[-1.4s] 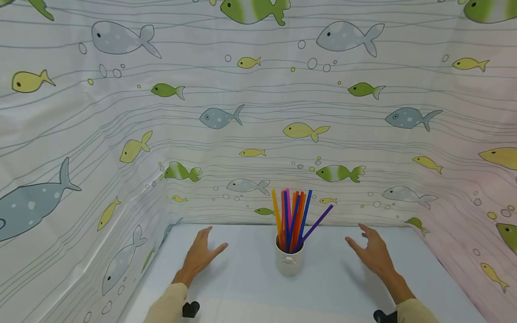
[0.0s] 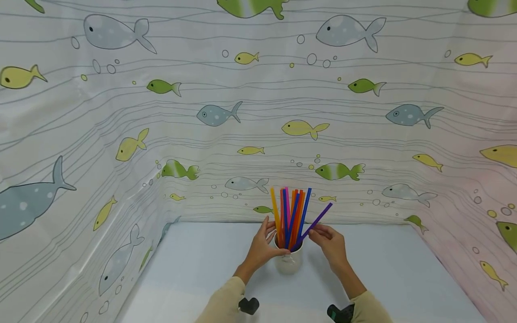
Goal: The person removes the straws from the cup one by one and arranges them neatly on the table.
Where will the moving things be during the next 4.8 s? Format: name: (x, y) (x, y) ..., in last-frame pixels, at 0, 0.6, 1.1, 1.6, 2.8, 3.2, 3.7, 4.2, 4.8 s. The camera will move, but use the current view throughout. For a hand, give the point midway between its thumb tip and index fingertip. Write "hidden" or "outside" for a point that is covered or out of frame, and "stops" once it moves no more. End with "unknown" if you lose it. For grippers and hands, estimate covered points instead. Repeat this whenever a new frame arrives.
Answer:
purple straw: (310, 228) (310, 228) (309, 228) (313, 224) (333, 205) (328, 223) (325, 246) (323, 259) (321, 265)
right hand: (307, 229) (307, 230) (306, 228) (309, 223) (332, 197) (328, 210) (322, 232) (318, 245) (316, 251)

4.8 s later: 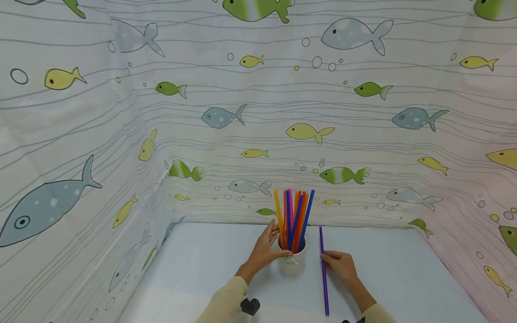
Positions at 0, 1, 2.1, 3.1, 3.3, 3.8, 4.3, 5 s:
right hand: (319, 256) (316, 263) (315, 263) (310, 223) (304, 225) (301, 228) stops

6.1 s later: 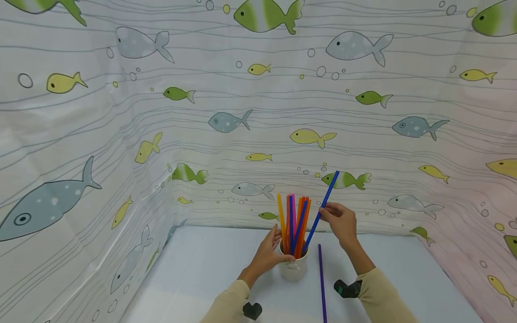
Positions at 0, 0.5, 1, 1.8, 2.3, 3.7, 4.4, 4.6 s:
blue straw: (322, 210) (329, 216) (329, 243) (329, 270) (329, 277) (328, 282) stops
right hand: (318, 208) (326, 212) (326, 237) (326, 263) (324, 270) (323, 267) (312, 239) (308, 235)

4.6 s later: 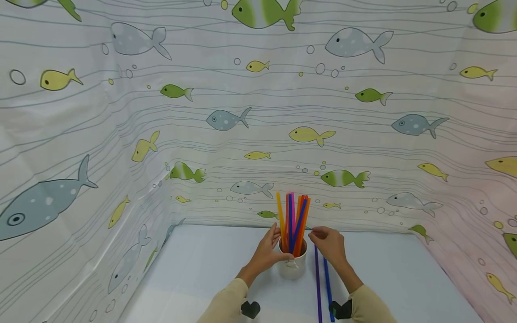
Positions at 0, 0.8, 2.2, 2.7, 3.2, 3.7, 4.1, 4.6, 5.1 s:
orange straw: (302, 231) (303, 231) (307, 225) (314, 214) (326, 209) (329, 244) (334, 263) (335, 274) (335, 278)
right hand: (307, 233) (300, 231) (303, 222) (312, 207) (325, 201) (328, 233) (332, 251) (332, 262) (330, 266)

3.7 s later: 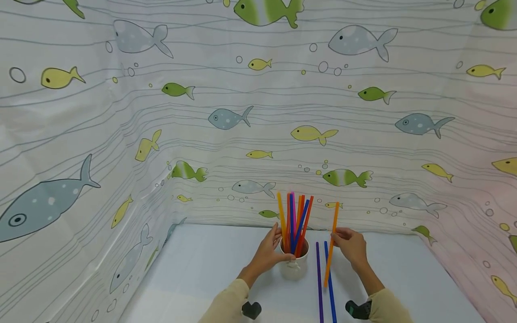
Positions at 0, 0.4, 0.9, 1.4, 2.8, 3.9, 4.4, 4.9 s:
orange straw: (331, 244) (336, 263) (337, 274) (337, 278) (334, 280) stops
right hand: (330, 233) (334, 251) (334, 261) (333, 265) (333, 261) (313, 228) (303, 226) (301, 227)

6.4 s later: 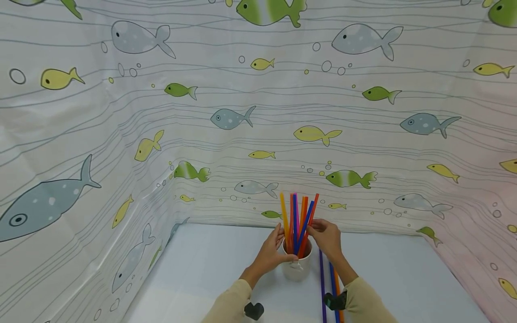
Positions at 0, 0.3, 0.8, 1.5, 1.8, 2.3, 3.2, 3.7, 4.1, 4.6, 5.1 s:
red straw: (308, 227) (310, 225) (313, 220) (327, 209) (331, 217) (339, 241) (344, 269) (341, 274) (341, 277) stops
right hand: (304, 226) (306, 223) (310, 214) (325, 202) (329, 208) (336, 229) (339, 257) (337, 262) (336, 265) stops

